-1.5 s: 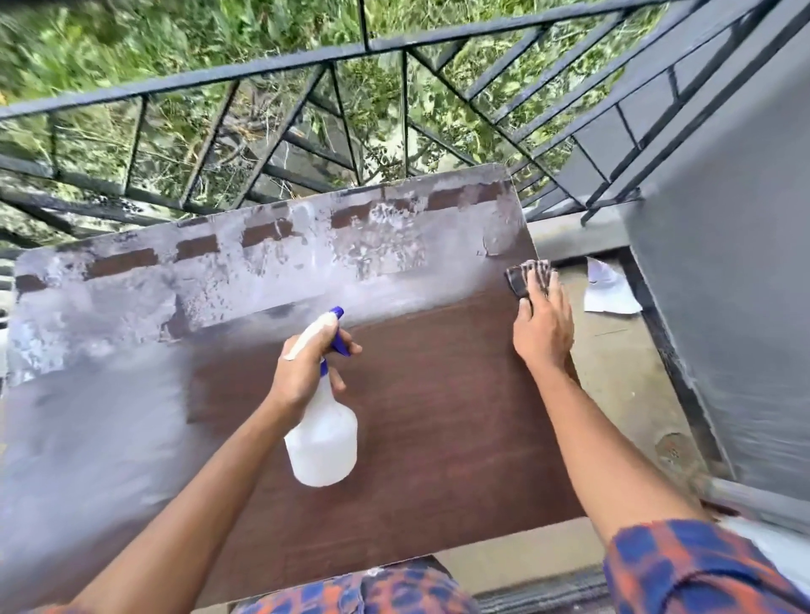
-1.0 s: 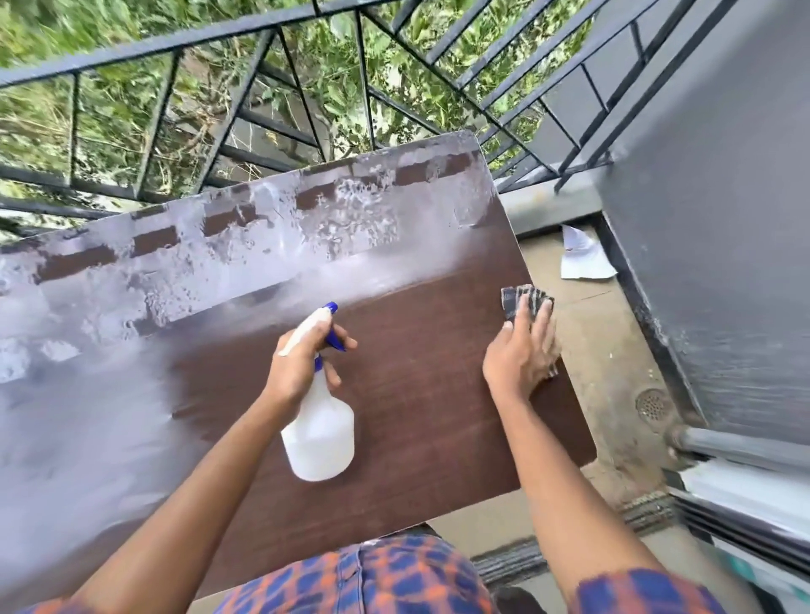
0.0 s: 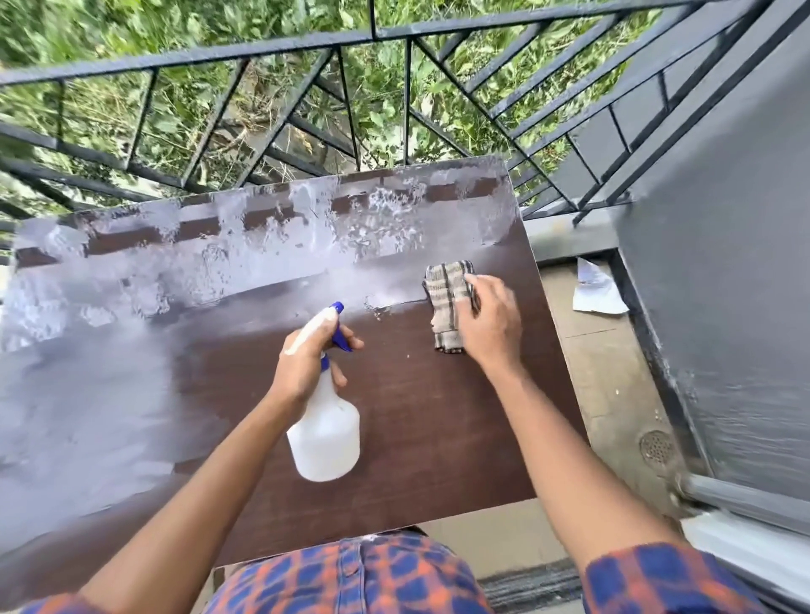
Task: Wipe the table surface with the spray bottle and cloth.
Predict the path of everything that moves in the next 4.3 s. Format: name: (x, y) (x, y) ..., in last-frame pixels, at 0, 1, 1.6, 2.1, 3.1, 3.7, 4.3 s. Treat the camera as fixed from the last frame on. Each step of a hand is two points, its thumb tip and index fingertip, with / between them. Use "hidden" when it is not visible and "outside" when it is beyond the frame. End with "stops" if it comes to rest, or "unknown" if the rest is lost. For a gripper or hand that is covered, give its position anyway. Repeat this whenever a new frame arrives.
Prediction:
white spray bottle with blue nozzle: (324, 413) (310, 410) (225, 456) (118, 500) (26, 572) (30, 580) outside
checked wiping cloth: (449, 305) (505, 279) (268, 395) (257, 401) (254, 428) (174, 478) (193, 583)
left hand: (332, 314)/(348, 343) (318, 313)/(337, 337) (226, 349)/(250, 377) (120, 388)/(153, 419) (27, 451)/(67, 474) (34, 460)/(72, 484) outside/(37, 535)
right hand: (463, 300)/(468, 278) (511, 307)/(509, 273) (282, 405)/(260, 393) (270, 432)/(255, 403) (288, 445)/(261, 424) (212, 493)/(183, 476) (231, 566)/(197, 585)

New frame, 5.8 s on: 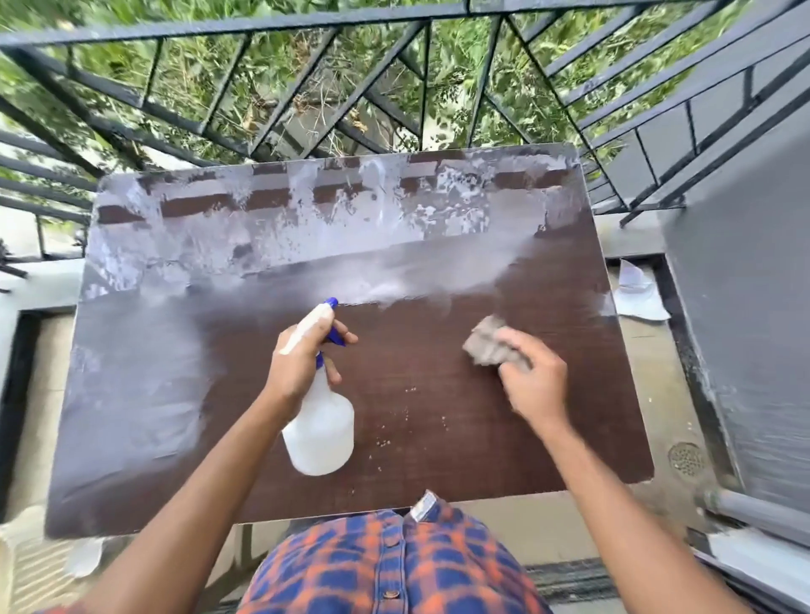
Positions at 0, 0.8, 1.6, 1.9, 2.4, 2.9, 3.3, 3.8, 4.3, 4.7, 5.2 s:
white spray bottle with blue nozzle: (318, 406) (276, 343) outside outside outside outside outside outside outside outside (13, 513)
checked wiping cloth: (490, 343) (527, 246) (165, 287) (89, 302) (62, 375) (58, 403) (142, 284) (183, 350) (105, 382) (352, 296) (137, 436)
left hand: (329, 310)/(343, 339) (283, 252)/(301, 279) outside/(14, 329) outside outside outside outside outside outside/(13, 388) (1, 368)/(36, 395) (33, 398)/(65, 428)
right hand: (512, 370)/(495, 336) (501, 251)/(531, 226) (124, 303)/(142, 266) (75, 332)/(68, 294) (75, 379)/(47, 362) (72, 417)/(47, 399) (156, 305)/(142, 273) (199, 373)/(185, 342) (131, 403)/(113, 372) (343, 308)/(365, 278) (155, 477)/(139, 451)

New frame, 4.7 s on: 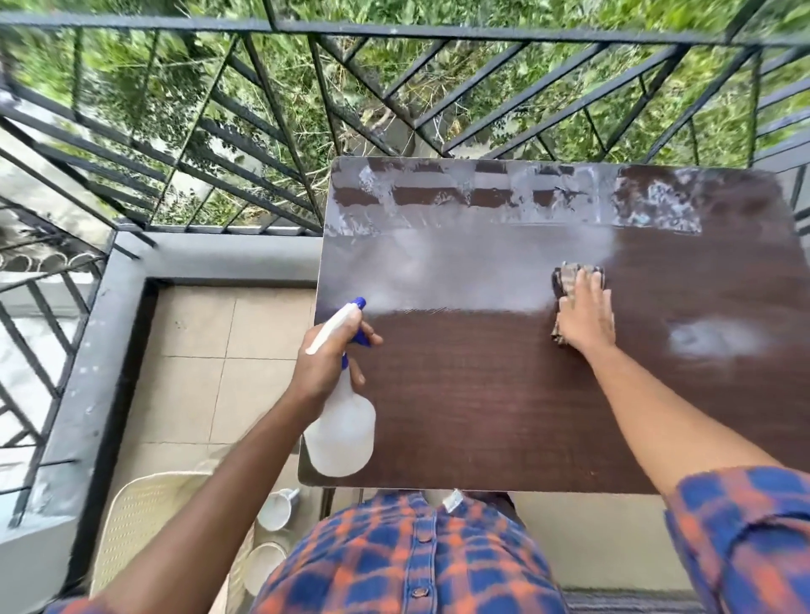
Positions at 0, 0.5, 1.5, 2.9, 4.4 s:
white spray bottle with blue nozzle: (339, 409) (365, 446) (485, 546) (425, 533) (326, 464)
checked wiping cloth: (573, 291) (382, 398) (481, 483) (475, 474) (383, 323)
left hand: (354, 312)/(370, 341) (385, 342)/(395, 375) (507, 436)/(506, 466) (424, 427)/(438, 449) (304, 366)/(330, 385)
right hand: (567, 301)/(588, 275) (402, 438)/(381, 413) (502, 505)/(478, 480) (495, 501)/(466, 478) (397, 345)/(385, 312)

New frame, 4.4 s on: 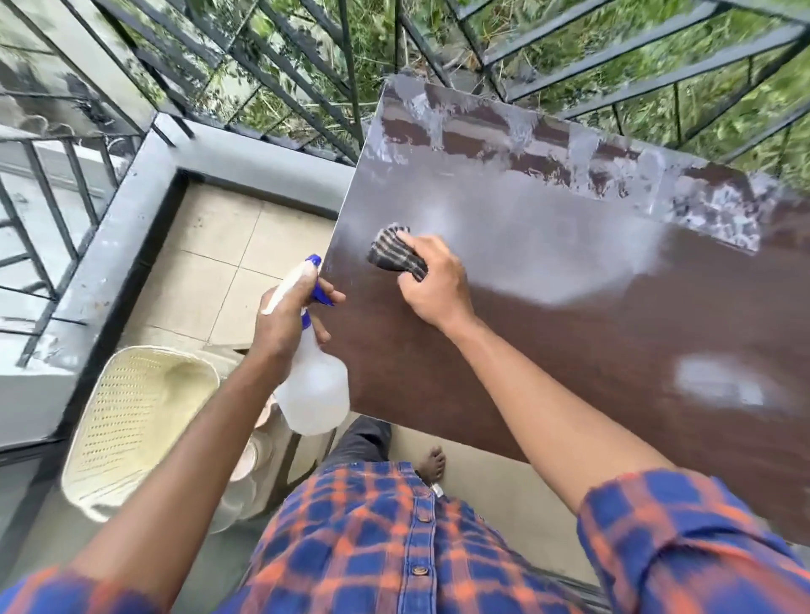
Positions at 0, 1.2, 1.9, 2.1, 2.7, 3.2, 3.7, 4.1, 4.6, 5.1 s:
white spray bottle with blue nozzle: (310, 367) (294, 204) (305, 184) (311, 180) (322, 180) (350, 193) (378, 201) (409, 202) (454, 212) (493, 227)
checked wiping cloth: (397, 253) (363, 171) (381, 112) (372, 133) (483, 99) (429, 146) (443, 132) (569, 127) (576, 152) (563, 166)
left hand: (309, 268)/(331, 296) (301, 124)/(318, 150) (313, 103)/(329, 131) (321, 100)/(335, 126) (334, 96)/(346, 118) (359, 110)/(373, 136) (392, 120)/(403, 144) (424, 120)/(434, 147) (470, 130)/(479, 156) (507, 145)/(516, 171)
right hand: (406, 278)/(402, 243) (368, 187)/(352, 171) (381, 125)/(368, 101) (379, 146)/(363, 131) (483, 108)/(488, 83) (433, 167)/(423, 140) (431, 148)/(436, 118) (556, 127)/(570, 112) (561, 168)/(569, 145) (548, 184)/(547, 157)

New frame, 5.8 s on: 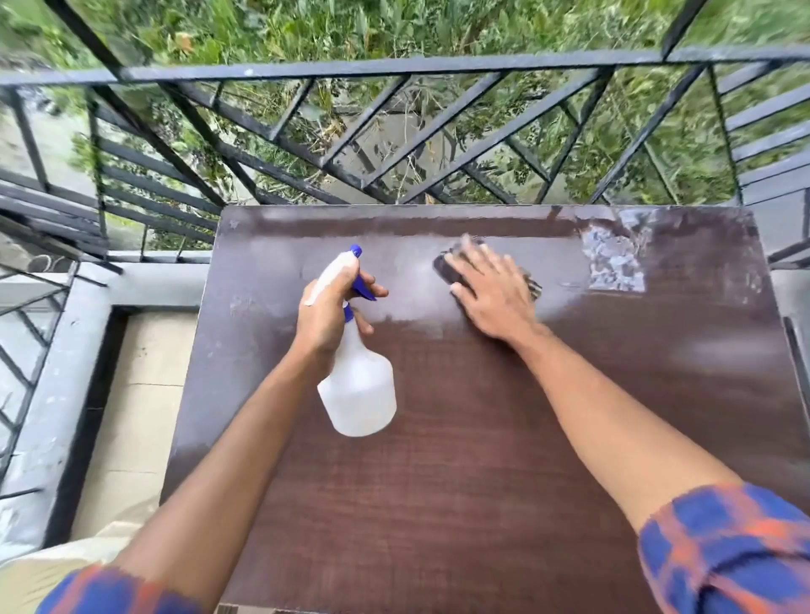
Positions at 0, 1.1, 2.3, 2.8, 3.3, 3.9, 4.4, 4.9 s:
white spray bottle with blue nozzle: (356, 365) (357, 383) (542, 310) (527, 312) (560, 313) (563, 322) (563, 330) (543, 333)
checked wiping cloth: (468, 265) (552, 314) (709, 220) (634, 211) (745, 255) (630, 259) (681, 286) (700, 238)
left hand: (350, 262)/(371, 286) (370, 277)/(385, 303) (552, 199)/(565, 230) (538, 209)/(552, 236) (583, 214)/(594, 238) (587, 222)/(594, 246) (583, 230)/(591, 255) (560, 232)/(570, 257)
right hand: (456, 288)/(453, 258) (516, 318)/(536, 291) (679, 219)/(695, 197) (625, 222)/(628, 191) (730, 277)/(747, 246) (637, 283)/(631, 249) (772, 256)/(765, 246) (703, 266)/(713, 231)

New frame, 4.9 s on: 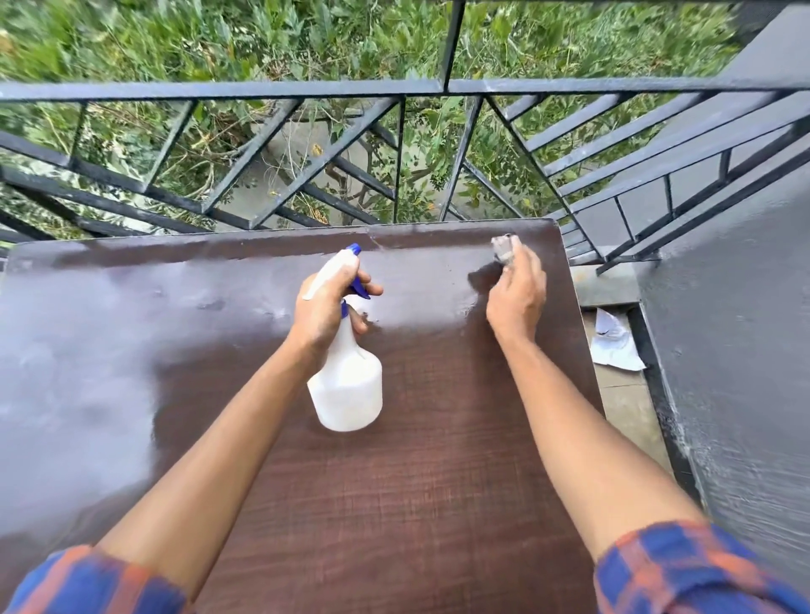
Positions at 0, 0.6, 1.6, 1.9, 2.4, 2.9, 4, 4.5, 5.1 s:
white spray bottle with blue nozzle: (346, 361) (358, 350) (314, 336) (316, 348) (309, 365) (316, 394) (300, 512) outside outside
checked wiping cloth: (505, 251) (527, 258) (375, 246) (546, 235) (366, 291) (557, 299) (471, 412) (576, 496) (406, 548)
left hand: (352, 259)/(367, 283) (365, 257)/(380, 280) (300, 239)/(319, 260) (303, 248)/(321, 270) (295, 261)/(316, 284) (306, 284)/(325, 307) (309, 390)/(325, 422) (335, 521)/(352, 548) (295, 559)/(317, 581)
right hand: (512, 275)/(517, 243) (534, 278)/(535, 246) (384, 267)/(372, 237) (536, 250)/(549, 223) (345, 318)/(337, 285) (532, 313)/(553, 289) (442, 443)/(461, 406) (563, 528)/(568, 486) (385, 605)/(395, 549)

